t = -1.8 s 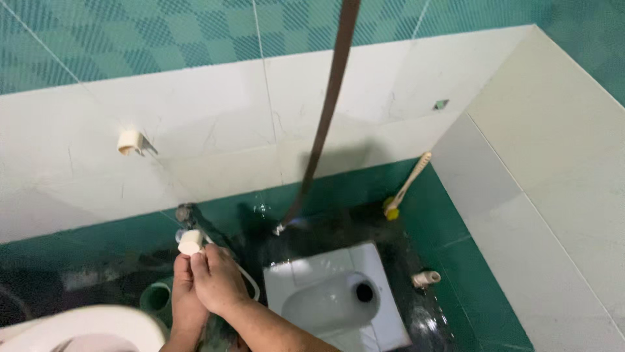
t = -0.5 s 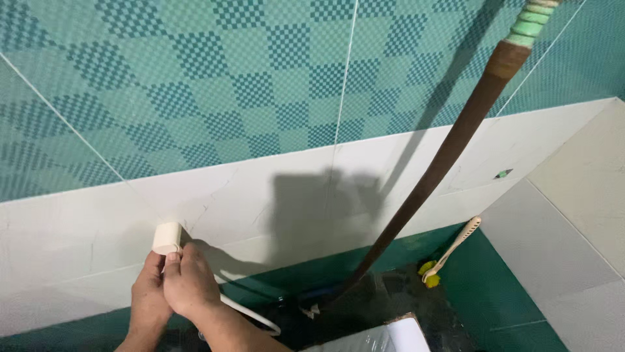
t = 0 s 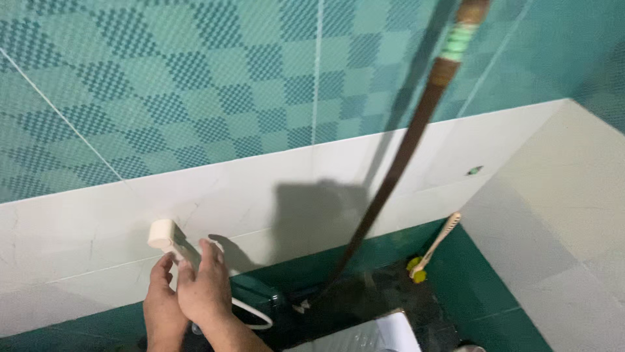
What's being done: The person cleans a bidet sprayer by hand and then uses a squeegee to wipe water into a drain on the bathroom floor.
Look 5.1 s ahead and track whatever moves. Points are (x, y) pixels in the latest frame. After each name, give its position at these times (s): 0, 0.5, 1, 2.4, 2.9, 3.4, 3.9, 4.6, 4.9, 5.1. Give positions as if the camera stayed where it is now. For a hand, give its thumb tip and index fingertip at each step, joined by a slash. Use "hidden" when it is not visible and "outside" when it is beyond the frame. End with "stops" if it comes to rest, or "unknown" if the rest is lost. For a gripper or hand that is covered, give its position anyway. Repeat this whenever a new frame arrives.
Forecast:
left hand: (190, 274)/(165, 257) outside/(232, 315) outside unknown
right hand: (184, 261)/(204, 240) outside/(246, 323) outside unknown

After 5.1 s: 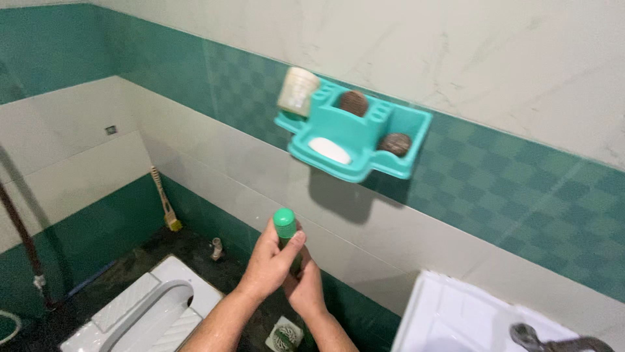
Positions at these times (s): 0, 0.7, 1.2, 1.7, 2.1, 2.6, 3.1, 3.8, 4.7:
green long-handled floor squeegee: (293, 262) (145, 210) (135, 238) (131, 262) (91, 268) (118, 249) (96, 220) (93, 213) (103, 209)
left hand: (302, 234)/(298, 228) (116, 178)/(110, 183) (109, 219)/(102, 225) (70, 231)/(60, 250) (9, 233)/outside (68, 229)/(57, 240) (39, 173)/(36, 186) (34, 155)/(29, 166) (67, 153)/(63, 168)
right hand: (277, 264)/(292, 233) (136, 218)/(138, 196) (124, 235)/(126, 224) (90, 258)/(95, 257) (41, 266)/(47, 262) (82, 251)/(94, 243) (92, 224)/(97, 220) (92, 221)/(97, 211) (102, 216)/(105, 214)

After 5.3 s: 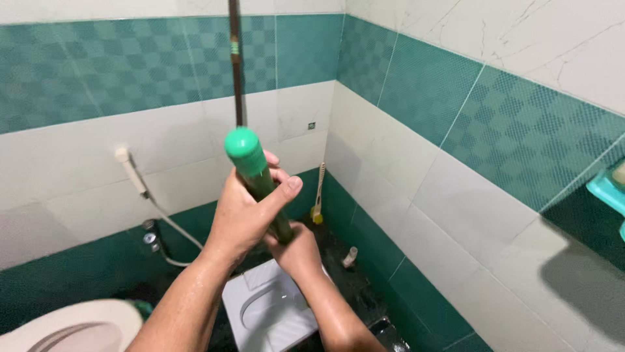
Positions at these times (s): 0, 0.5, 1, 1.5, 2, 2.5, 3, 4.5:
green long-handled floor squeegee: (276, 220) (219, 284) (277, 315) (341, 351) outside outside outside outside
left hand: (293, 184)/(277, 167) (257, 248)/(250, 222) (305, 313)/(305, 284) (405, 318)/(399, 293) (417, 335)/(407, 320) outside outside outside
right hand: (265, 233)/(273, 232) (210, 276)/(217, 252) (249, 319)/(254, 295) (327, 323)/(331, 301) (335, 336)/(337, 316) outside outside outside

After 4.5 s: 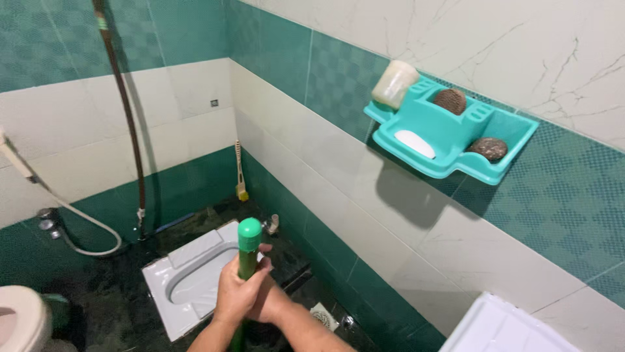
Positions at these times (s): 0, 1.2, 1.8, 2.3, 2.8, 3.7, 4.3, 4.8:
green long-handled floor squeegee: (242, 298) (226, 311) (185, 335) (258, 313) (330, 291) outside outside (273, 339)
left hand: (267, 264)/(267, 250) (261, 272)/(258, 264) (225, 292)/(222, 283) (304, 269)/(304, 264) (382, 243)/(384, 237) (290, 264)/(280, 264) (235, 348)/(228, 337) (315, 270)/(312, 263)
right hand: (234, 306)/(230, 280) (217, 302)/(217, 280) (170, 341)/(181, 310) (253, 302)/(258, 281) (328, 267)/(330, 254) (239, 303)/(244, 285) outside/(187, 344) (269, 308)/(269, 283)

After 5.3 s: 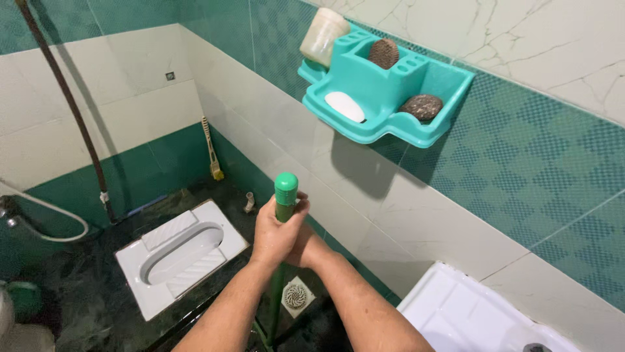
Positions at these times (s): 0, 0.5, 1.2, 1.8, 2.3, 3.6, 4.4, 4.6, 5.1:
green long-handled floor squeegee: (277, 274) (245, 271) (195, 282) (285, 241) (312, 233) (320, 262) (269, 301) (275, 300) (287, 316)
left hand: (306, 206)/(303, 199) (260, 198)/(256, 197) (221, 228)/(217, 219) (326, 199)/(318, 197) (346, 194)/(340, 191) (372, 242)/(367, 238) (287, 312)/(290, 298) (289, 309)/(290, 295) (289, 340)/(295, 323)
right hand: (270, 248)/(269, 227) (235, 247)/(240, 235) (198, 259)/(203, 247) (288, 223)/(294, 215) (314, 209)/(321, 204) (324, 243)/(334, 228) (283, 276)/(297, 263) (289, 281)/(302, 273) (299, 296)/(313, 288)

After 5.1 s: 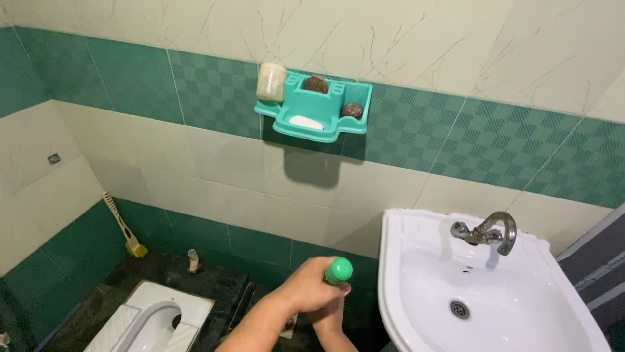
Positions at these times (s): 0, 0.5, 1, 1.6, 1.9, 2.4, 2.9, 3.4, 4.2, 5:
green long-handled floor squeegee: (317, 301) (318, 320) (339, 350) outside outside outside outside outside outside outside
left hand: (347, 290)/(342, 281) (341, 316)/(339, 307) outside/(370, 339) outside outside outside outside outside outside outside
right hand: (307, 294)/(313, 282) (308, 310)/(313, 298) (323, 340)/(324, 326) outside outside outside outside outside outside outside

